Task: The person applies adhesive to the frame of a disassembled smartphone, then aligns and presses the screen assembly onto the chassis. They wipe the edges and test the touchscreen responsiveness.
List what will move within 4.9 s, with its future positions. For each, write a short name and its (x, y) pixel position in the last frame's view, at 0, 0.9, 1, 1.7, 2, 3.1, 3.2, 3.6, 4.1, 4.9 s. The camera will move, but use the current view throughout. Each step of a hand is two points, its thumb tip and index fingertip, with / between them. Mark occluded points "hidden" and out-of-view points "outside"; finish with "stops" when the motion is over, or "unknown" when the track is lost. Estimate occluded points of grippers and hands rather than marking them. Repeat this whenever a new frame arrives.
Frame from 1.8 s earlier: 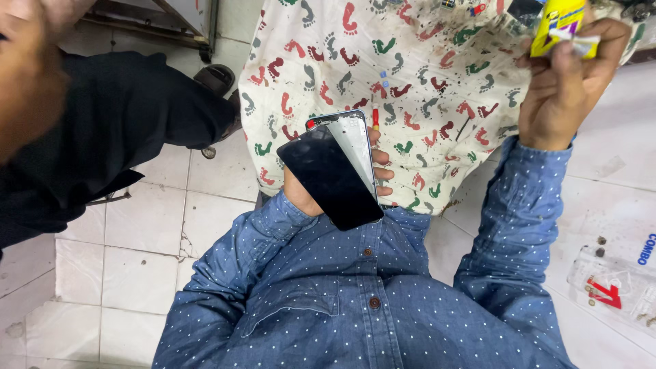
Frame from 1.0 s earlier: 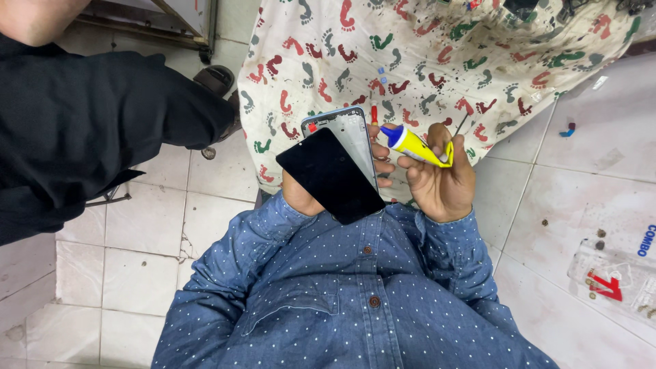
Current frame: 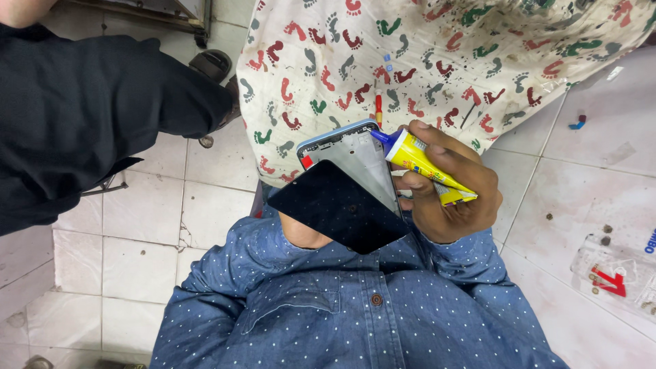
light blue phone chassis: (361, 166) (356, 160) (354, 158) (351, 151) (349, 150) (291, 129) (273, 136) (282, 124) (282, 127) (275, 127)
black phone screen assembly: (337, 207) (337, 202) (337, 201) (334, 195) (336, 194) (292, 177) (276, 186) (281, 171) (282, 174) (278, 176)
yellow glue tube with blue nozzle: (422, 164) (414, 165) (413, 163) (406, 152) (402, 156) (385, 157) (401, 144) (401, 186) (387, 183) (388, 183)
left hand: (302, 178)/(334, 181) (346, 204)/(346, 191) (352, 208)/(359, 194) (341, 159)/(383, 156) (345, 186)/(362, 154) (294, 133)/(319, 97) (276, 128)/(306, 99) (230, 129)/(308, 83) (243, 125)/(308, 84) (248, 127)/(299, 88)
right hand: (410, 171)/(443, 152) (402, 171)/(429, 155) (404, 167)/(428, 153) (400, 156)/(421, 142) (387, 156)/(418, 147) (387, 162)/(396, 145) (391, 147)/(409, 132) (392, 192)/(419, 178) (374, 185)/(398, 173) (374, 185)/(397, 172)

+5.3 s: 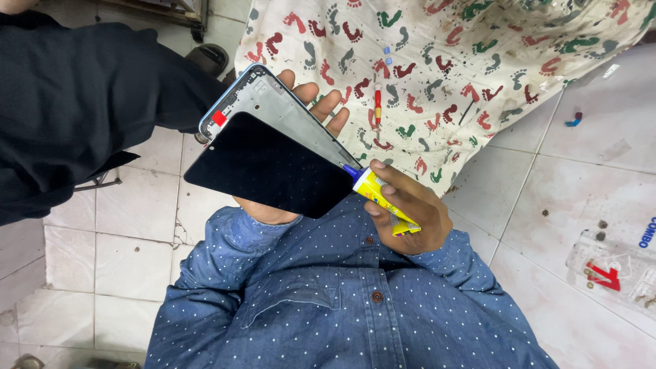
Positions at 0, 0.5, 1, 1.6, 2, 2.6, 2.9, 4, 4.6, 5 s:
light blue phone chassis: (277, 118) (283, 115) (280, 116) (277, 119) (272, 112) (266, 114) (259, 122) (329, 139) (340, 150) (337, 151)
black phone screen assembly: (268, 166) (276, 165) (276, 167) (278, 170) (283, 167) (284, 165) (269, 172) (367, 145) (390, 109) (387, 110)
yellow glue tube with blue nozzle: (381, 197) (384, 183) (382, 179) (378, 180) (376, 177) (378, 174) (386, 164) (445, 83) (381, 157) (372, 152)
left hand: (236, 133)/(286, 82) (242, 130)/(295, 85) (246, 133)/(294, 85) (255, 133)/(292, 86) (293, 141)/(289, 89) (266, 122)/(283, 85) (247, 129)/(274, 86) (299, 109)/(356, 106) (297, 131)/(342, 115) (297, 133)/(341, 113)
right hand: (368, 200)/(393, 186) (370, 189)/(396, 174) (367, 184)/(393, 170) (361, 185)/(387, 169) (362, 183)/(386, 169) (370, 183)/(386, 164) (381, 172)/(395, 156) (420, 99)/(452, 81) (369, 165)/(384, 137) (357, 161)/(373, 133)

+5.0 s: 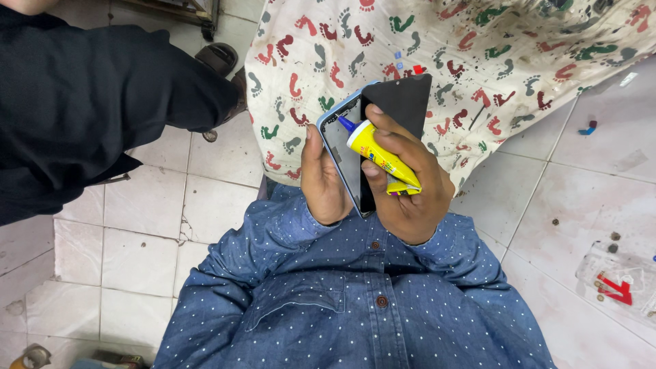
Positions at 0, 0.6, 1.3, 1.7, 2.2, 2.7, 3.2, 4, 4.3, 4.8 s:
light blue phone chassis: (345, 152) (345, 157) (347, 164) (347, 164) (339, 133) (334, 132) (331, 133) (326, 132) (320, 131) (310, 124)
black phone screen assembly: (398, 111) (395, 111) (394, 114) (394, 115) (388, 115) (380, 118) (377, 117) (370, 116) (364, 115) (353, 110)
yellow glue tube with blue nozzle: (381, 154) (377, 157) (372, 161) (371, 160) (367, 164) (362, 170) (365, 174) (359, 180) (357, 183) (355, 188)
left hand: (306, 133)/(351, 113) (307, 132)/(352, 113) (306, 133)/(345, 113) (307, 132)/(348, 115) (300, 132)/(333, 110) (294, 129)/(325, 108) (290, 129)/(322, 109) (283, 131)/(311, 105) (283, 126)/(318, 99) (269, 121)/(294, 87)
right hand: (366, 162)/(383, 134) (361, 165)/(377, 137) (358, 168)/(374, 139) (358, 169)/(371, 141) (355, 169)/(366, 145) (350, 174)/(361, 152) (352, 178)/(363, 155) (348, 186)/(358, 161) (348, 188)/(357, 167) (344, 192)/(354, 172)

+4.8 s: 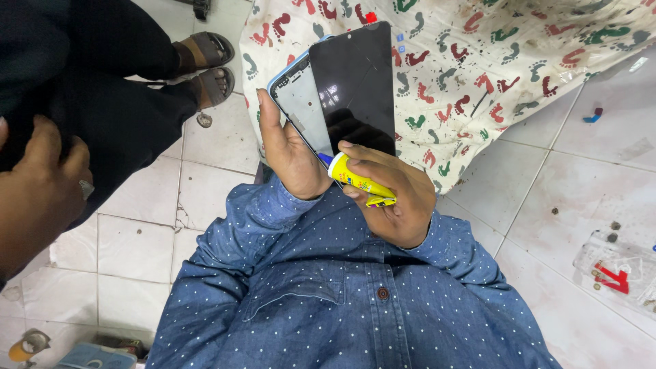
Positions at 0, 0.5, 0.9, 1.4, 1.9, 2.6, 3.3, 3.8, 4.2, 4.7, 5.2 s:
light blue phone chassis: (309, 108) (300, 102) (282, 94) (278, 93) (272, 89) (245, 81) (239, 81) (242, 81) (240, 81) (258, 88) (347, 122)
black phone screen assembly: (355, 92) (348, 86) (329, 79) (325, 77) (322, 76) (295, 75) (288, 76) (290, 77) (288, 77) (310, 87) (380, 137)
yellow glue tube with blue nozzle: (358, 176) (357, 176) (347, 185) (353, 179) (351, 178) (348, 178) (352, 173) (367, 156) (384, 137) (401, 104) hidden
left hand: (265, 104)/(292, 67) (278, 107)/(257, 75) (238, 90)/(295, 52) (226, 89)/(291, 44) (229, 94)/(258, 53) (208, 88)/(221, 44) (191, 83)/(234, 37) (213, 89)/(226, 40) (191, 76)/(238, 35) (209, 63)/(278, 34) (315, 90)/(372, 83)
right hand: (346, 181)/(357, 160) (346, 180)/(357, 158) (335, 193)/(344, 170) (341, 184)/(353, 160) (339, 184)/(350, 161) (334, 186)/(342, 162) (342, 180)/(347, 156) (359, 160)/(365, 142) (374, 141)/(384, 124) (403, 122)/(399, 88) (411, 110)/(412, 88)

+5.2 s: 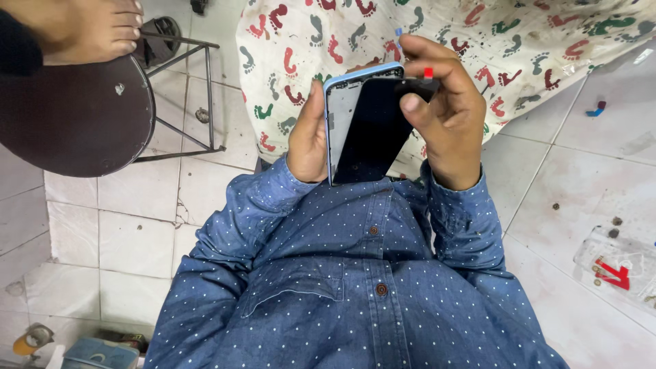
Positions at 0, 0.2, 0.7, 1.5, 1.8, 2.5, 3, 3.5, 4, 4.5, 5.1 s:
light blue phone chassis: (345, 113) (359, 122) (362, 122) (368, 116) (359, 120) (371, 127) (366, 126) (366, 127) (370, 129) stops
black phone screen assembly: (379, 128) (391, 158) (404, 284) (404, 285) (399, 284) (403, 289) (395, 281) (398, 282) (398, 285) stops
left hand: (312, 80)/(372, 72) (305, 85)/(384, 75) (257, 64)/(401, 79) (277, 55)/(403, 73) (283, 42)/(403, 58) (295, 55)/(410, 72) (287, 61)/(410, 72) (297, 70)/(406, 80) (321, 92)/(318, 79) (309, 95)/(321, 87) (276, 96)/(318, 80)
right hand: (410, 99)/(412, 76) (410, 148)/(420, 132) (495, 336)/(506, 340) (393, 189)/(408, 167) (389, 178)/(403, 152) (408, 264)/(416, 282) (401, 266)/(410, 280) (401, 268)/(415, 276) (414, 212)/(422, 192) (391, 190)/(389, 172) (385, 192)/(392, 172)

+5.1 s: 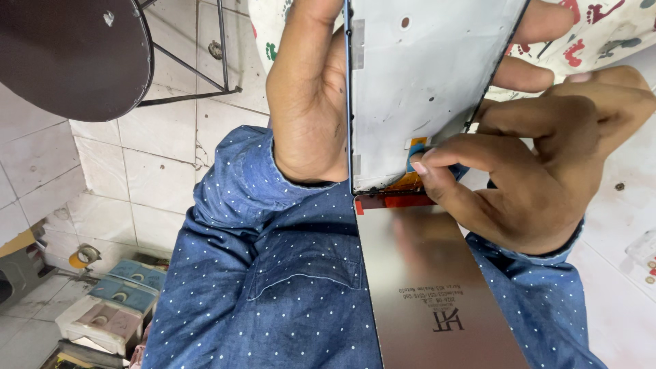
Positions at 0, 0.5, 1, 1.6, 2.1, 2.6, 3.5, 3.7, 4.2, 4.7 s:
light blue phone chassis: (422, 82) (419, 82) (411, 82) (419, 80) (416, 67) (401, 54) (315, 28) (323, 30) (322, 41) (339, 39)
black phone screen assembly: (433, 289) (433, 288) (430, 288) (433, 289) (423, 285) (445, 116) (322, 51) (327, 53) (325, 60) (358, 76)
small blue adhesive liner strip: (414, 156) (410, 157) (415, 164) hidden hidden outside stops
left hand: (294, 28)/(353, 6) outside (344, 38)/outside outside/(471, 7) outside/(474, 5) (315, 47)/(451, 27) (186, 17)/outside (187, 23)/outside (182, 47)/outside (192, 65)/outside
right hand: (426, 166)/(439, 142) (426, 156)/(432, 134) (436, 154)/(436, 164) (559, 169)/(572, 163) (486, 312)/(509, 309) (454, 142)/(496, 95) (390, 154)/(396, 110) (395, 152)/(399, 111) (390, 156)/(392, 114) (406, 151)/(412, 124)

